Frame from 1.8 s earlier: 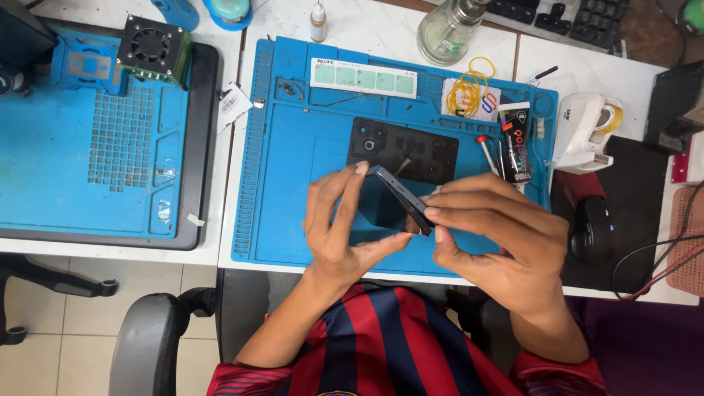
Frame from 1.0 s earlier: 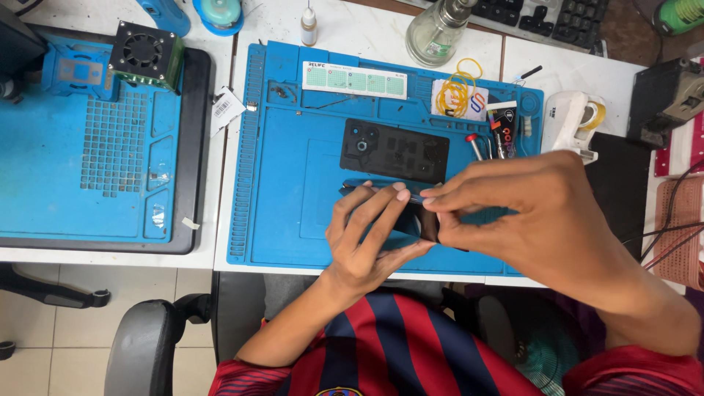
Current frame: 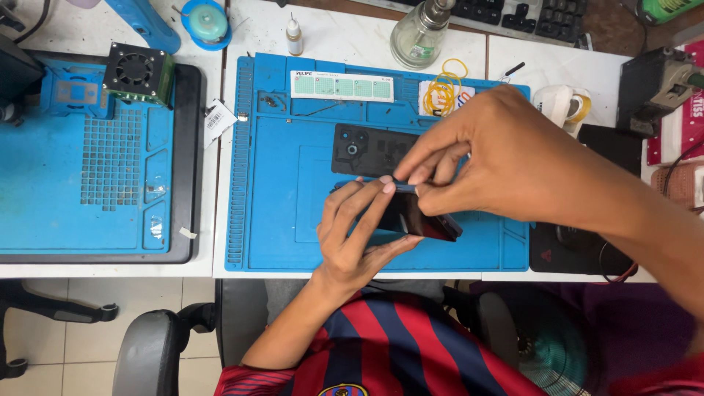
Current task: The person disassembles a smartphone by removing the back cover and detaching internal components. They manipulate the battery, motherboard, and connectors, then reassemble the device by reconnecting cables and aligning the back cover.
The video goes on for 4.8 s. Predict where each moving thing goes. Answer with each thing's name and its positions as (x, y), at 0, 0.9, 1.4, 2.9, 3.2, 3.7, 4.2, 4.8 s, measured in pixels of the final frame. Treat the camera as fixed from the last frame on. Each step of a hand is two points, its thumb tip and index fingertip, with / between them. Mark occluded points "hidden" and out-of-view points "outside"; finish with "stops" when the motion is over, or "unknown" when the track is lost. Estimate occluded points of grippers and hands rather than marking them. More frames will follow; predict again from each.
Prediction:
smartphone body with screen, motherboard and battery: (405, 213) (419, 222) (379, 215) (367, 211) (370, 210) (370, 211) (370, 223) (370, 224)
dark blue phone mid-frame: (403, 191) (434, 201) (391, 212) (390, 202) (390, 200) (390, 196) (403, 214) (401, 219)
left hand: (422, 235)/(389, 187) (433, 253)/(419, 191) (397, 254)/(370, 173) (353, 234)/(381, 179) (363, 237)/(379, 179) (359, 243)/(382, 181) (340, 209)/(379, 207) (337, 199)/(368, 196)
right hand: (425, 200)/(410, 177) (454, 207)/(439, 184) (402, 270)/(381, 166) (363, 223)/(377, 158) (361, 221)/(376, 163) (361, 228)/(372, 163) (373, 223)/(386, 145) (370, 218)/(380, 150)

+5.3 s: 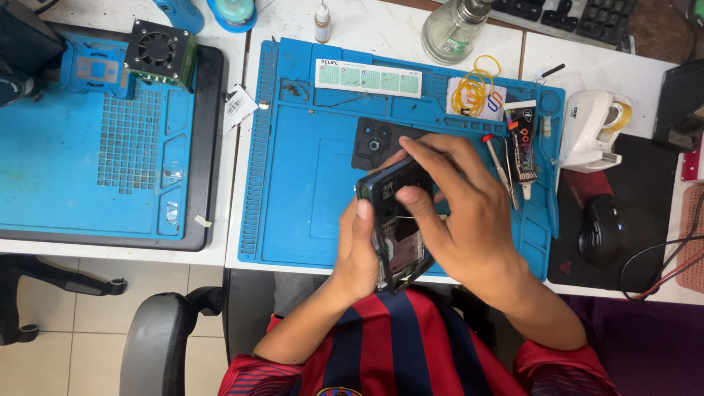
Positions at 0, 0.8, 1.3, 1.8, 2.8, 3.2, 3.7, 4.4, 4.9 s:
smartphone body with screen, motherboard and battery: (394, 225) (381, 216) (388, 221) (389, 221) (379, 209) (379, 208) (378, 204) (404, 220) (404, 217)
dark blue phone mid-frame: (405, 225) (382, 216) (389, 221) (390, 221) (381, 208) (382, 206) (380, 203) (408, 220) (406, 221)
left hand: (358, 203)/(398, 163) (325, 170)/(393, 161) (331, 180)/(385, 172) (339, 178)/(403, 168) (329, 178)/(371, 135) (330, 184)/(368, 134) (331, 199)/(370, 133) (388, 258)/(394, 199) (377, 229)/(381, 207)
right hand: (395, 187)/(404, 138) (385, 222)/(389, 205) (393, 189)/(397, 182) (395, 178)/(401, 171) (362, 261)/(424, 164) (375, 254)/(426, 167) (373, 254)/(429, 166) (433, 194)/(425, 179) (433, 216)/(440, 203)

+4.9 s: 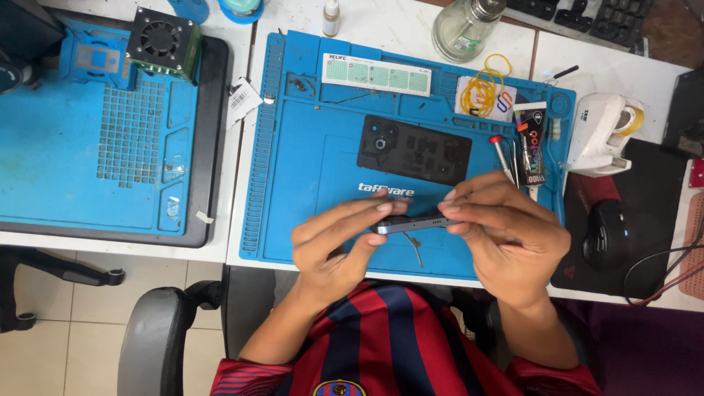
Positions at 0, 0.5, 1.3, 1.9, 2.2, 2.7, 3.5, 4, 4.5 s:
smartphone body with screen, motherboard and battery: (411, 221) (415, 226) (413, 202) (411, 196) (413, 197) (418, 199) (411, 222) (409, 224) (407, 230)
dark blue phone mid-frame: (414, 225) (416, 229) (414, 201) (411, 194) (414, 195) (419, 198) (412, 221) (410, 224) (409, 230)
left hand: (385, 233)/(389, 210) (384, 224)/(390, 218) (369, 198)/(374, 191) (377, 194)/(378, 181) (381, 191)/(378, 177) (386, 199)/(387, 175) (376, 203)/(406, 174) (369, 199)/(437, 209) (371, 204)/(430, 209)
right hand: (441, 221)/(450, 208) (442, 225)/(453, 215) (441, 198)/(440, 189) (439, 199)/(439, 183) (435, 193)/(436, 172) (435, 200)/(443, 180) (463, 165)/(463, 146) (449, 164)/(452, 144) (448, 169)/(448, 150)

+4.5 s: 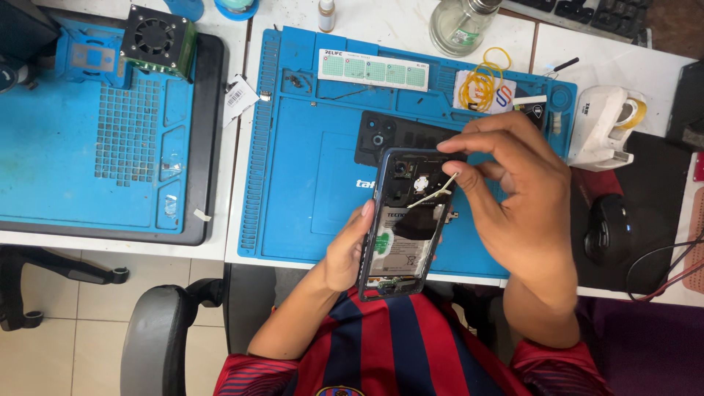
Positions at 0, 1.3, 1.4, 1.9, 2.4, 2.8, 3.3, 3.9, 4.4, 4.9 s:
smartphone body with screen, motherboard and battery: (405, 224) (404, 209) (397, 208) (393, 204) (388, 206) (387, 221) (392, 224) (394, 231) (390, 238) (397, 231)
dark blue phone mid-frame: (406, 224) (426, 192) (421, 191) (410, 199) (401, 208) (391, 227) (396, 228) (398, 236) (393, 241) (420, 227)
left hand: (368, 199)/(429, 203) (402, 246)/(404, 162) (402, 241)/(402, 155) (384, 224)/(407, 170) (371, 205)/(386, 140) (354, 198)/(398, 145) (349, 195)/(402, 159) (353, 201)/(401, 173) (349, 200)/(391, 178) (436, 265)/(383, 185)
right hand: (446, 162)/(445, 142) (411, 217)/(424, 149) (406, 218)/(420, 154) (402, 193)/(419, 136) (415, 167)/(416, 126) (423, 167)/(411, 144) (421, 173)/(422, 158) (419, 193)/(427, 173) (412, 191)/(420, 179) (437, 217)/(421, 173)

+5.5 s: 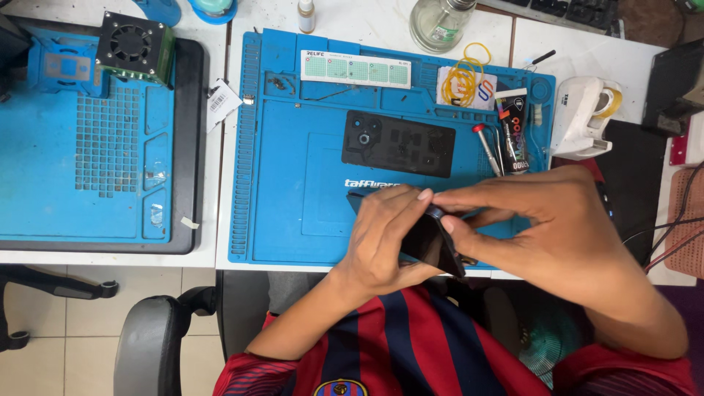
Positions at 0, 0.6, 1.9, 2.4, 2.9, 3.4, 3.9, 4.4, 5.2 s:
smartphone body with screen, motherboard and battery: (418, 238) (432, 233) (371, 199) (362, 198) (365, 200) (366, 211) (383, 222) (386, 216) (371, 199)
dark blue phone mid-frame: (433, 225) (440, 214) (380, 197) (401, 198) (412, 189) (446, 181) (491, 245) (449, 275) (391, 299)
left hand: (456, 254)/(426, 195) (447, 253)/(441, 191) (372, 269)/(378, 150) (315, 230)/(377, 143) (319, 209)/(375, 158) (303, 184)/(396, 151) (330, 175)/(423, 169) (337, 185)/(409, 166) (332, 235)/(397, 156)
right hand: (453, 230)/(444, 192) (489, 218)/(482, 200) (377, 245)/(379, 138) (380, 215)/(391, 118) (393, 178)/(409, 102) (438, 178)/(443, 88) (491, 177)/(449, 203) (425, 211)/(424, 197) (373, 229)/(379, 213)

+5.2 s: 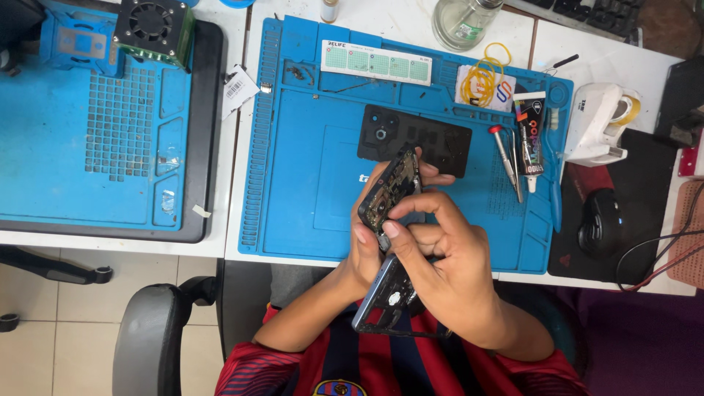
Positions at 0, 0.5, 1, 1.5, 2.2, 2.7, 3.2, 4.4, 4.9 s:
smartphone body with screen, motherboard and battery: (391, 198) (388, 202) (392, 200) (378, 183) (375, 183) (368, 192) (373, 194) (370, 193) (372, 189)
dark blue phone mid-frame: (405, 299) (409, 305) (413, 302) (407, 290) (413, 293) (420, 280) (423, 262) (434, 264) (408, 275)
left hand: (354, 233)/(417, 155) (364, 243)/(407, 152) (367, 240)/(409, 155) (354, 222)/(399, 144) (351, 224)/(389, 139) (329, 223)/(397, 151) (332, 221)/(393, 149) (320, 195)/(390, 138) (329, 209)/(393, 135)
right hand: (389, 228)/(395, 212) (391, 232)/(395, 221) (393, 229)/(395, 220) (382, 210)/(384, 202) (380, 210)/(380, 203) (406, 192)/(412, 178) (399, 185)/(402, 172) (404, 188)/(409, 173) (374, 216)/(375, 195)

